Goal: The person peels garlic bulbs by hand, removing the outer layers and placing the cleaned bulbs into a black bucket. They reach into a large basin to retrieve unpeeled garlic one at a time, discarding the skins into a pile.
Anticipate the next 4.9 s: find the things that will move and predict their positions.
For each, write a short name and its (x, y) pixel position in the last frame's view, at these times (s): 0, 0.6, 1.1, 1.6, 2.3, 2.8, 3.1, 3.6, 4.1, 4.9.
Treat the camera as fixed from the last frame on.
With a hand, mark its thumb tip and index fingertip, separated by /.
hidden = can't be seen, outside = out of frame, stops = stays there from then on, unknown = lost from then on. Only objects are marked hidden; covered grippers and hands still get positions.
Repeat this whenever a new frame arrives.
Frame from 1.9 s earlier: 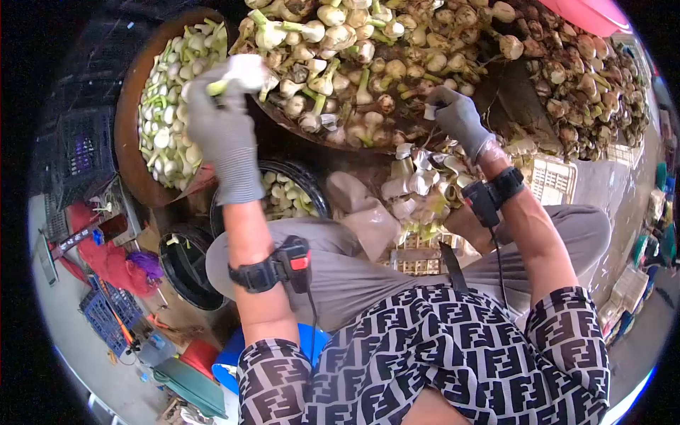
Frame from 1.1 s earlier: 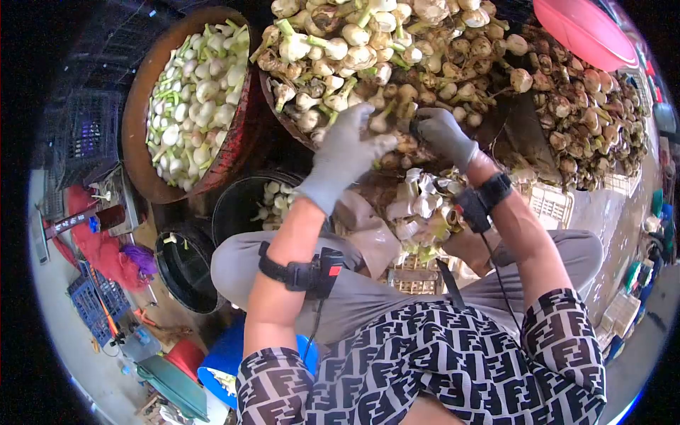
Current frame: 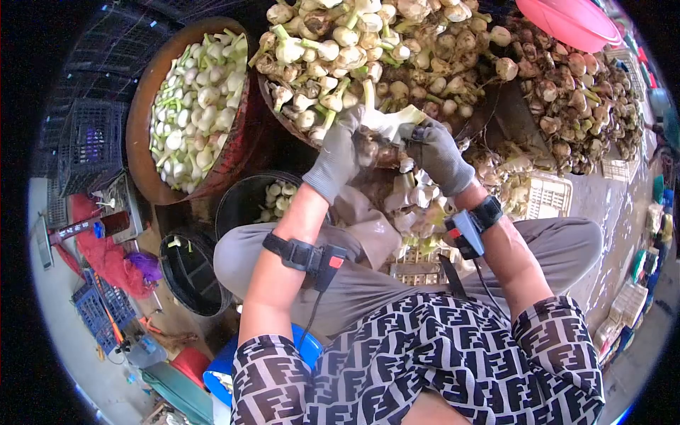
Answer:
garlic bulb with green stem: (374, 119) (392, 142) (387, 125) (352, 95) hidden hidden hidden hidden hidden hidden
garlic bulb with thick stem: hidden hidden hidden hidden hidden (402, 130) (400, 130) (392, 127) (380, 115) (210, 94)
small dark-handled knife: (414, 133) hidden hidden hidden hidden (426, 127) (423, 131) (425, 136) (431, 140) hidden
left hand: (362, 108)/(374, 115) (380, 126)/(382, 121) (372, 117)/(371, 110) (331, 99)/(325, 86) (348, 87)/(344, 76) (400, 148)/(396, 99) (398, 151)/(393, 101) (405, 141)/(392, 115) (366, 102)/(381, 108) (212, 101)/(230, 81)
right hand: (401, 138)/(397, 132) (448, 147)/(447, 142) (438, 161)/(444, 135) (453, 185)/(449, 179) (419, 106)/(424, 102) (418, 114)/(411, 120) (415, 123)/(415, 134) (416, 132)/(410, 130) (415, 141)/(410, 134) (460, 174)/(454, 163)

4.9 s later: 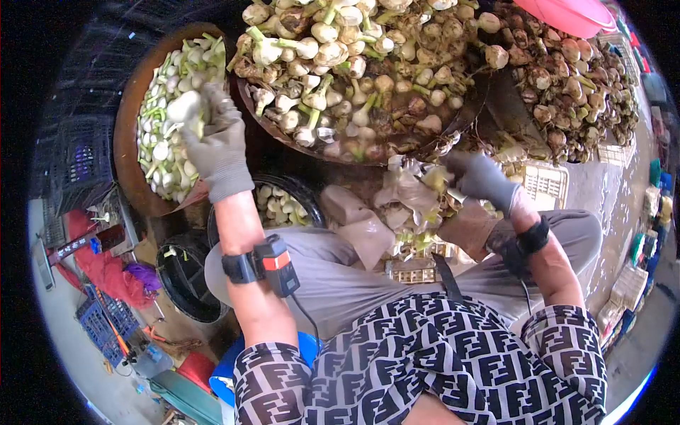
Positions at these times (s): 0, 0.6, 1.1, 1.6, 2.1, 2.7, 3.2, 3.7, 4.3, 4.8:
small garlic bulb with stem: hidden hidden (386, 129) (384, 125) (383, 122) (374, 135) (369, 140) (375, 138) (365, 129) (301, 191)
small dark-handled knife: hidden hidden (407, 124) (408, 125) (410, 127) (399, 145) (417, 157) (442, 152) hidden hidden
left hand: (188, 115)/(204, 92) (278, 69)/(300, 65) (397, 147)/(382, 110) (364, 111)/(376, 104) (366, 112)/(376, 106) (355, 107)/(376, 120) (359, 108)/(382, 127) (364, 114)/(371, 122) (346, 111)/(367, 117) (320, 165)/(304, 164)
right hand: (451, 170)/(444, 159) (422, 102)/(419, 98) (394, 117)/(394, 122) (406, 130)/(397, 116) (393, 140)/(388, 133) (388, 145)/(386, 133) (402, 163)/(394, 153) (421, 160)/(417, 153) (413, 168)/(417, 158) (387, 176)/(378, 165)

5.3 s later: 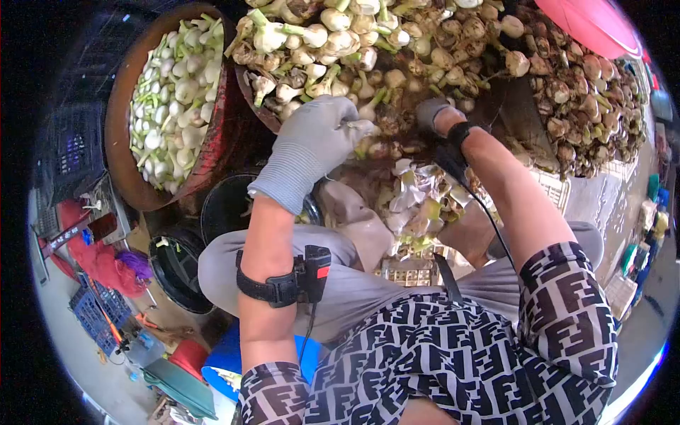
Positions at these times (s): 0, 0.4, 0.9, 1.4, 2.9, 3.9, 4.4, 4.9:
garlic bulb with long stem: hidden (410, 126) (394, 137) (376, 123) (357, 93) (207, 32) hidden hidden
small dark-handled knife: hidden hidden (427, 136) (419, 147) hidden hidden (434, 123) (433, 135)
left hand: (367, 126)/(350, 121) (400, 145)/(379, 90) (400, 160)/(385, 108) (390, 123)/(381, 117) (316, 95)/(336, 76) (341, 82)/(342, 69) (399, 157)/(388, 102) (411, 161)/(392, 107)
right hand: (424, 114)/(424, 115) (422, 117)/(420, 114) (413, 145)/(414, 142) (407, 141)/(404, 129) (512, 165)/(517, 145) (415, 133)/(408, 126) (421, 112)/(414, 119) (422, 135)/(408, 133)

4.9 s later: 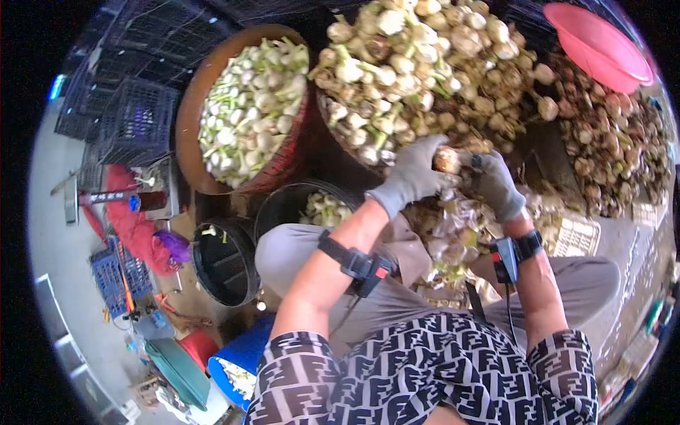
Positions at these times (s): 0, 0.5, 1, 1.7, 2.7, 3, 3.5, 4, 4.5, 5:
garlic bulb with thin stem: (447, 159) (428, 133) (436, 138) (399, 131) (420, 145) (425, 149) (325, 126) (219, 115) stops
small dark-handled knife: (473, 160) (478, 164) (483, 168) hidden (488, 216) hidden hidden hidden (476, 152) (476, 159)
left hand: (455, 180)/(444, 137) (438, 136)/(435, 137) (423, 119)/(428, 125) (413, 140)/(419, 132) (410, 132)/(416, 140) (411, 131)/(422, 138) (340, 85)/(362, 84) (370, 92)/(384, 91) (459, 177)/(439, 124) (448, 182)/(446, 135)
right hand: (464, 160)/(454, 158) (451, 159)/(452, 144) (470, 164)/(463, 155) (520, 200)/(522, 189) (476, 207)/(472, 205) (462, 213)/(465, 195) (454, 143)/(457, 140) (440, 143)/(442, 144) (470, 140)/(465, 145) (468, 150)/(463, 150)

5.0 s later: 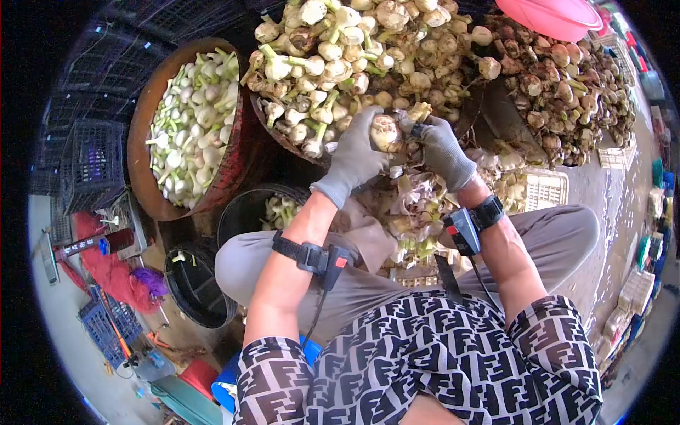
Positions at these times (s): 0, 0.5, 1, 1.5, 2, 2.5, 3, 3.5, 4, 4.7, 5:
garlic bulb with green stem: (386, 133) (377, 129) (369, 126) (382, 148) (205, 86) hidden hidden hidden hidden hidden hidden
garlic bulb with long green stem: hidden hidden hidden hidden hidden hidden (390, 129) (393, 136) (383, 129) (408, 177) (313, 97)
small dark-handled knife: (414, 129) (421, 135) (427, 141) hidden hidden hidden hidden (426, 141) (433, 142) hidden hidden
left hand: (389, 158)/(378, 111) (360, 103)/(390, 115) (351, 102)/(375, 117) (373, 126)/(371, 124) (208, 97)/(225, 78) (283, 87)/(300, 82) (405, 150)/(381, 105) (400, 142)/(392, 125) (373, 117)/(401, 127) (404, 153)/(402, 148) (296, 92)/(289, 80)
right hand: (403, 121)/(399, 123) (404, 136)/(402, 121) (403, 153)/(401, 144) (436, 148)/(442, 133) (460, 188)/(457, 177) (414, 128)/(420, 126) (431, 111)/(422, 116) (416, 136)/(412, 134) (418, 160)/(414, 145) (463, 148)/(458, 143) (453, 199)/(456, 196)

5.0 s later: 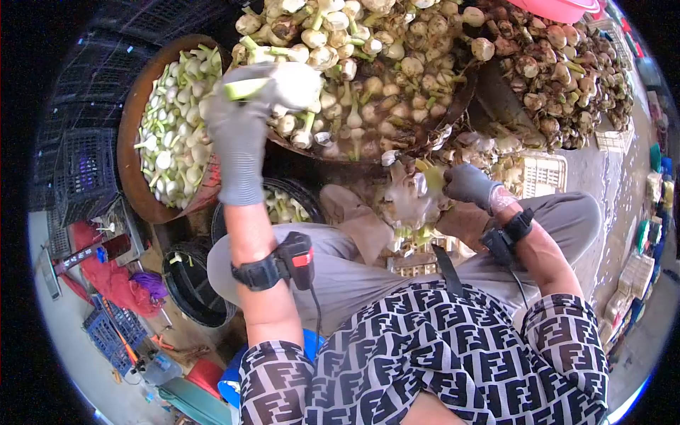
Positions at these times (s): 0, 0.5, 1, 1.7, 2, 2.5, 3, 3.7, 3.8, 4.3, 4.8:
large garlic bulb: hidden hidden (370, 113) (384, 118) (371, 111) (365, 112) (328, 102) (306, 104) (229, 91) (178, 114) hidden
small dark-handled knife: hidden hidden hidden (416, 124) (415, 128) (413, 136) (507, 160) (381, 168) (385, 161) (402, 130) (414, 106)
left hand: (273, 83)/(265, 71) (292, 69)/(294, 63) (375, 137)/(365, 83) (405, 138)/(385, 103) (363, 95)/(377, 97) (353, 93)/(356, 105) (298, 94)/(320, 90) (289, 103)/(292, 95) (221, 103)/(231, 93) (247, 72)/(267, 65) (376, 119)/(346, 76)
right hand: (449, 186)/(452, 182) (388, 107)/(386, 102) (401, 108)/(392, 93) (408, 127)/(399, 121) (401, 125)/(396, 115) (400, 131)/(392, 124) (483, 165)/(487, 162) (375, 168)/(373, 156) (397, 155)/(392, 145) (391, 129)/(393, 119) (402, 105)/(401, 105)

